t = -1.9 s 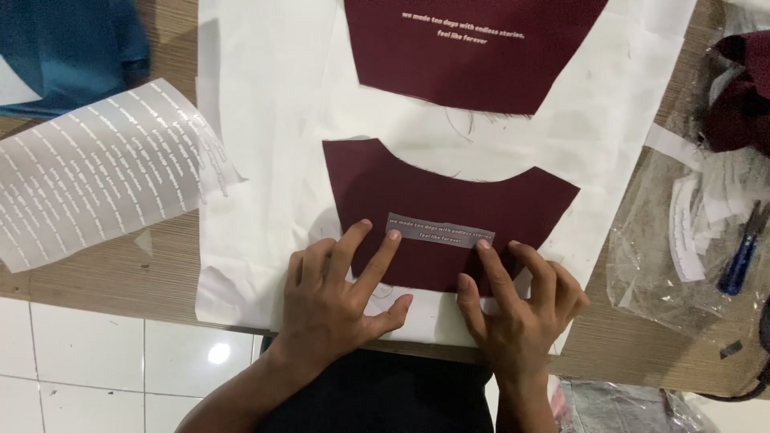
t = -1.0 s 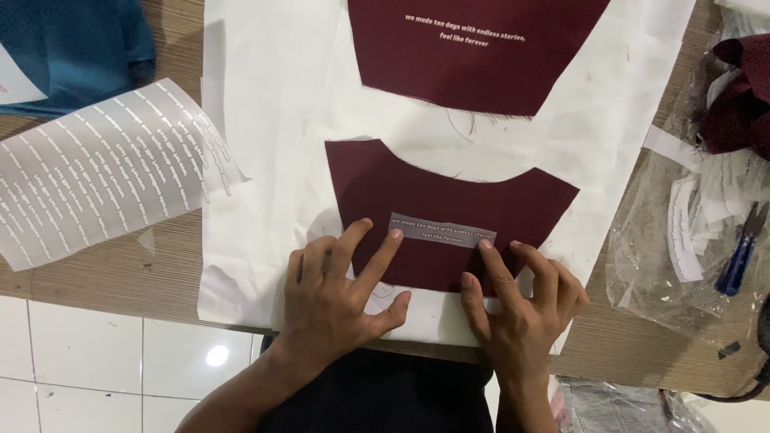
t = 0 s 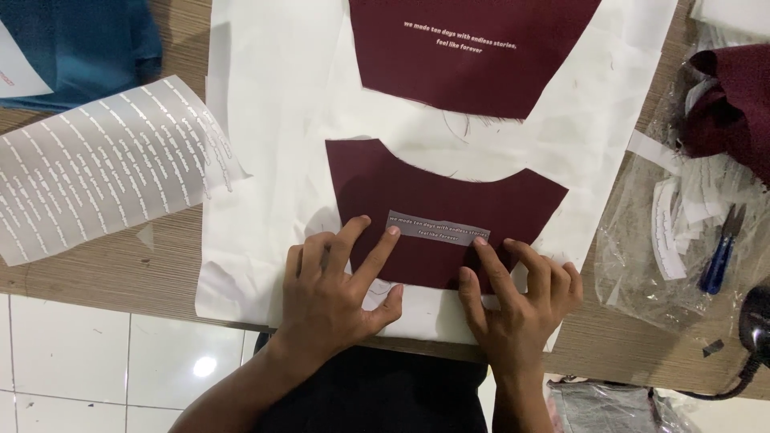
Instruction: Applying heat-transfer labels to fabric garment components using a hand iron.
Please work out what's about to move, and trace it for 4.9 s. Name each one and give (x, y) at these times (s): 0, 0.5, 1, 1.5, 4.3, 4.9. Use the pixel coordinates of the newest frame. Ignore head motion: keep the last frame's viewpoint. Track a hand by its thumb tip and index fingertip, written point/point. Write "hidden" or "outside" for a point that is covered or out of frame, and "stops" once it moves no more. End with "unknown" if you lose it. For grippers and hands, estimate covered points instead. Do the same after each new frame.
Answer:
black and chrome clothes iron: (759, 322) (759, 322) outside outside (429, 259) (403, 269)
left hand: (399, 283)/(394, 228) (392, 264)/(394, 220) (244, 260)/(224, 268) (244, 254)/(230, 266) unknown
right hand: (465, 263)/(477, 245) (488, 249)/(482, 238) unknown

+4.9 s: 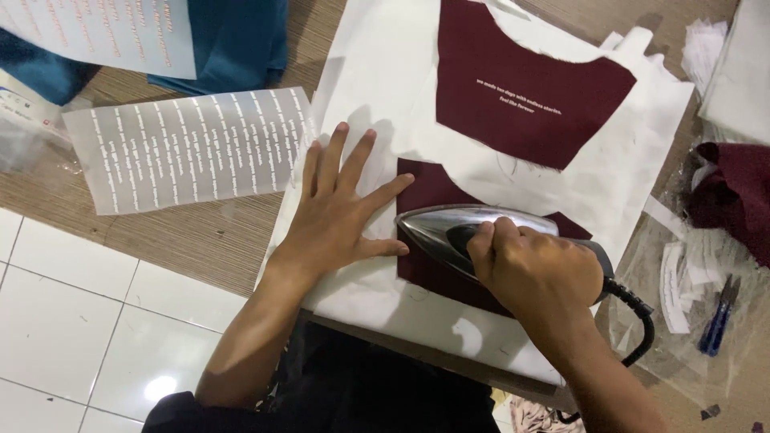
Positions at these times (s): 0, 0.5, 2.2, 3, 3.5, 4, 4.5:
black and chrome clothes iron: (499, 247) (485, 245) outside outside outside outside hidden
left hand: (407, 251)/(413, 175) (405, 252)/(410, 175) (433, 257)/(457, 214) (427, 250)/(431, 214) (432, 256)/(447, 210) (429, 249)/(434, 211) (429, 250)/(432, 209)
right hand: (497, 222)/(512, 262) (498, 220)/(512, 260) outside (579, 303)/(595, 289) (521, 297)/(558, 244) (515, 278)/(545, 231) (526, 265)/(548, 237)

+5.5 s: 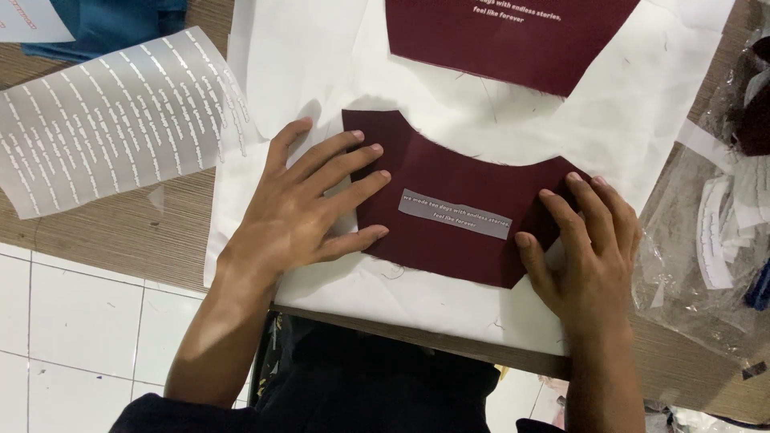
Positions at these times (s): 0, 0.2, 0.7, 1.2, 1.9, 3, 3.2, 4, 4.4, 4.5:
left hand: (393, 225)/(388, 176) (393, 226)/(389, 176) (392, 225)/(387, 179) (390, 224)/(384, 178) (392, 224)/(389, 175) (393, 228)/(395, 181) (397, 242)/(405, 202) (390, 254)/(397, 166) (387, 261)/(386, 165) (389, 262)/(387, 169)
right hand: (524, 230)/(546, 196) (523, 228)/(545, 197) (532, 232)/(544, 197) (540, 238)/(544, 195) (544, 230)/(546, 194) (520, 239)/(545, 196) (458, 291)/(479, 220) (394, 286)/(386, 207) (381, 287)/(382, 209) (383, 290)/(384, 214)

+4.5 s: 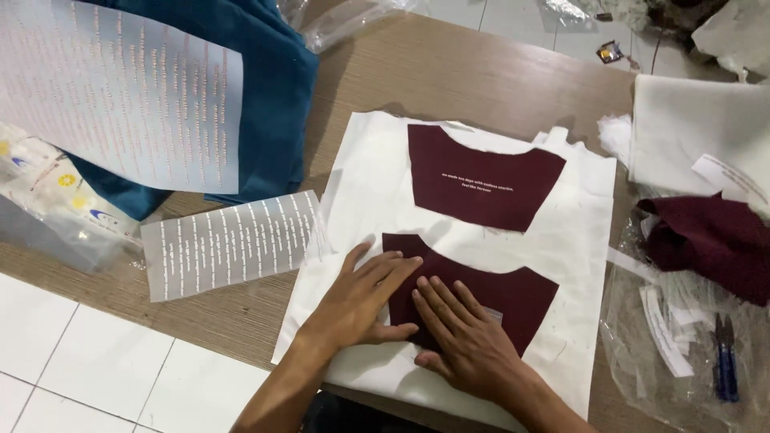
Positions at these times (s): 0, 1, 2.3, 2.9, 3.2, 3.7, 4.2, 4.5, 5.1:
maroon fabric panel: (467, 298) (467, 298) (457, 300) (425, 289) (433, 290) (424, 282) (421, 282) (429, 287) (435, 292)
translucent heat-transfer label strip: (491, 315) (491, 315) (491, 315) (415, 291) (435, 295) (428, 293) (421, 292) (415, 290) (438, 296)
left hand: (419, 328)/(419, 262) (418, 323)/(411, 276) (413, 322)/(405, 274) (409, 320)/(403, 269) (405, 317)/(401, 265) (405, 321)/(412, 264) (400, 320)/(416, 282) (405, 318)/(415, 284) (408, 314)/(416, 284)
right hand: (413, 357)/(416, 292) (424, 354)/(434, 290) (522, 299)/(530, 293) (428, 338)/(425, 302) (459, 318)/(455, 307) (418, 288)/(418, 285) (417, 317)/(412, 285) (434, 318)/(427, 293) (469, 324)/(474, 309)

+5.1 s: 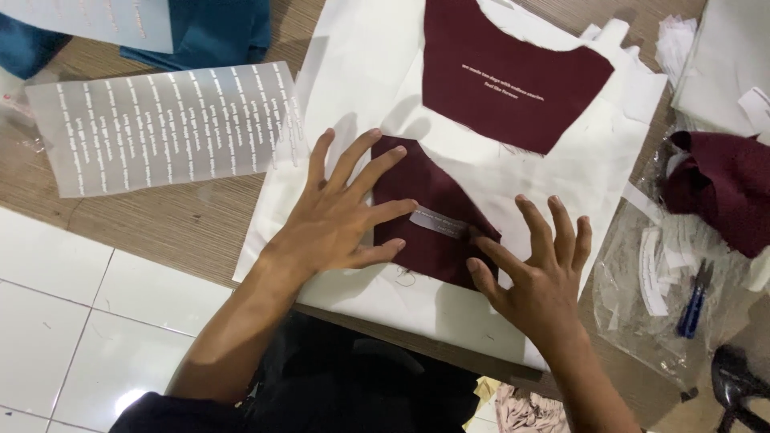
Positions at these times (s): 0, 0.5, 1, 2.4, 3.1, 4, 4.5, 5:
maroon fabric panel: (436, 216) (452, 221) stops
translucent heat-transfer label strip: (442, 224) (455, 227) (455, 227) (512, 227) (660, 184) stops
black and chrome clothes iron: (742, 387) (742, 387) (742, 387) (742, 387) (742, 387) (636, 303) (590, 267) (482, 221)
left hand: (408, 244)/(419, 208) (408, 243)/(422, 200) (411, 256)/(414, 175) (404, 253)/(413, 181) (410, 252)/(427, 182) (363, 237)/(358, 176) (374, 260)/(370, 208) (360, 260)/(361, 203)
right hand: (470, 256)/(478, 241) (565, 234)/(576, 215) (496, 268)/(517, 221) (553, 222)/(544, 224) (493, 264)/(526, 210) unknown

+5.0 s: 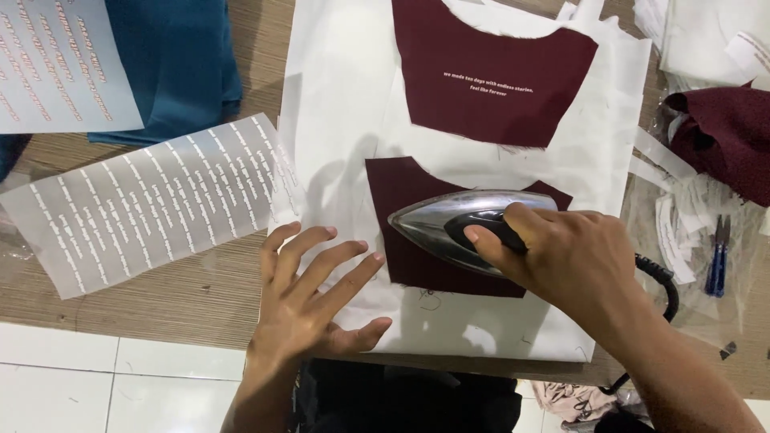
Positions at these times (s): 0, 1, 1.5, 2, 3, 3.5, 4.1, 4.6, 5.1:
maroon fabric panel: (463, 235) (463, 235) (463, 235) (463, 235) (463, 235) (500, 161) (521, 80) (560, 96) (560, 96)
black and chrome clothes iron: (499, 237) (491, 234) (540, 282) outside outside stops
left hand: (392, 319)/(380, 260) (398, 313)/(384, 258) (394, 328)/(385, 293) (398, 314)/(399, 280) (404, 204)/(398, 165) (415, 102)/(410, 55) (452, 87)/(447, 65) (423, 220)/(435, 169) (523, 274)/(556, 223)
right hand: (472, 234)/(535, 252) (463, 224)/(523, 249) (516, 242)/(546, 243) outside (659, 247)/(672, 237) (600, 124)/(613, 125) (548, 111)/(558, 86) (742, 147)/(755, 131) outside

